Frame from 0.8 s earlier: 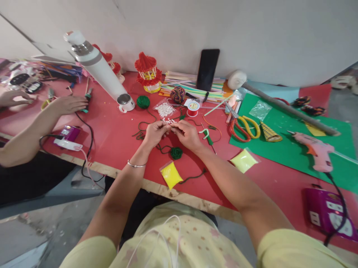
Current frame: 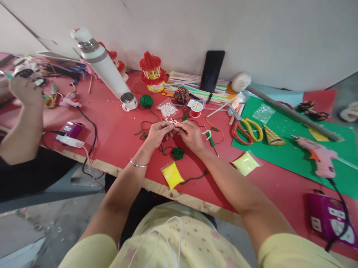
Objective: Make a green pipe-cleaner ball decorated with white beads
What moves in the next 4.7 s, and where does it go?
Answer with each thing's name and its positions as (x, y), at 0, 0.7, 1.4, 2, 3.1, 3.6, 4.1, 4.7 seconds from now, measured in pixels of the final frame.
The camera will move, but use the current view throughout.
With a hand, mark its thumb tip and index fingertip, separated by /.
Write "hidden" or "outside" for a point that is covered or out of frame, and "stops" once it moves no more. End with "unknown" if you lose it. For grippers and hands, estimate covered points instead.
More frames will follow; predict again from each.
left hand: (175, 125)/(175, 129) (173, 126)/(172, 126) (173, 125)/(172, 125) (172, 125)/(171, 125) (176, 125)/(173, 128) (171, 123)/(169, 128) (171, 123)/(174, 123) (171, 124)/(170, 123)

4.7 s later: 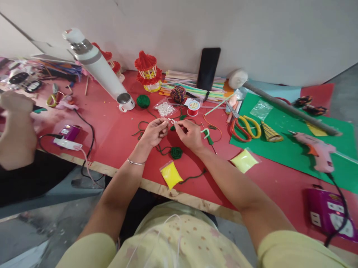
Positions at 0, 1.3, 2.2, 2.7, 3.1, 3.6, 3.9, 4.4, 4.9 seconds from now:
left hand: (167, 123)/(167, 123) (168, 123)/(166, 120) (173, 125)/(170, 130) (166, 122)/(167, 123) (166, 123)/(168, 123) (167, 122)/(166, 121) (166, 123)/(167, 121) (170, 126)/(169, 124) (170, 126)/(170, 127)

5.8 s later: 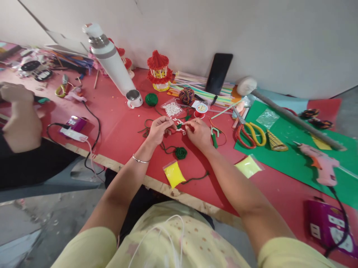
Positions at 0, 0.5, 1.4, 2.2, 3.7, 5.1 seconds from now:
left hand: (173, 122)/(172, 124) (172, 122)/(170, 124) (172, 114)/(168, 118) (170, 114)/(166, 118) (181, 127)/(178, 129) (178, 123)/(176, 127)
right hand: (188, 126)/(184, 124) (181, 129)/(178, 129) (186, 127)/(185, 128) (182, 131)/(180, 131) (186, 124)/(184, 126) (182, 125)/(179, 128)

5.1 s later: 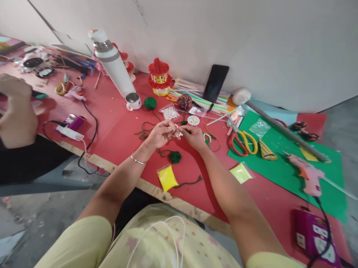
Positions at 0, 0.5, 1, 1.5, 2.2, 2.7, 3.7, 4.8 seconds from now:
red cord with white beads: (177, 132) (173, 126) (173, 127) (173, 129) (174, 129) stops
left hand: (173, 128)/(171, 132) (166, 120)/(163, 123) (165, 120)/(163, 123) (171, 124)/(168, 127) (172, 126)/(169, 130) (178, 131)/(177, 132) stops
right hand: (178, 130)/(175, 132) (184, 127)/(182, 130) (176, 134)/(175, 133) (177, 132)/(176, 134) (182, 127)/(182, 129) (183, 126)/(183, 128) (188, 122)/(187, 127) (183, 129)/(184, 120)

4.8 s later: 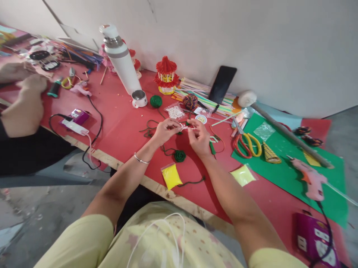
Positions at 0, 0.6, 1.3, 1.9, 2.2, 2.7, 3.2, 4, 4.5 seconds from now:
left hand: (183, 129)/(181, 129) (180, 123)/(180, 125) (183, 122)/(184, 123) (184, 118)/(182, 119) (184, 117)/(181, 118) (186, 120)/(184, 120) (185, 121)/(184, 121) (186, 123)/(185, 123) (186, 123)/(185, 125)
right hand: (189, 128)/(191, 120) (183, 129)/(182, 131) (188, 126)/(185, 126) stops

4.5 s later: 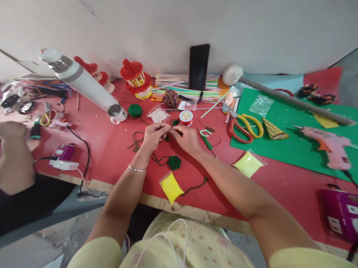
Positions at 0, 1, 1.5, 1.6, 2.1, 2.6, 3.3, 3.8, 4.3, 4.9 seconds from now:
red cord with white beads: (169, 130) (171, 132) (166, 137) (166, 140) (170, 140) (168, 136) (168, 144) (169, 140) (172, 140) (169, 137)
left hand: (169, 127)/(169, 128) (165, 127)/(165, 131) (161, 124)/(161, 130) (163, 126)/(163, 132) (173, 138)/(173, 141) (161, 130)/(163, 133) (170, 130)/(170, 134) (170, 131)/(168, 136) (172, 130)/(170, 133) (170, 130)/(169, 133)
right hand: (171, 130)/(169, 131) (182, 132)/(181, 124) (186, 125)/(185, 124) (184, 125)/(182, 123) (170, 119)/(168, 118) (172, 142)/(173, 126) (169, 147)/(168, 143) (176, 138)/(172, 137) (174, 127)/(175, 126) (168, 137)/(167, 137)

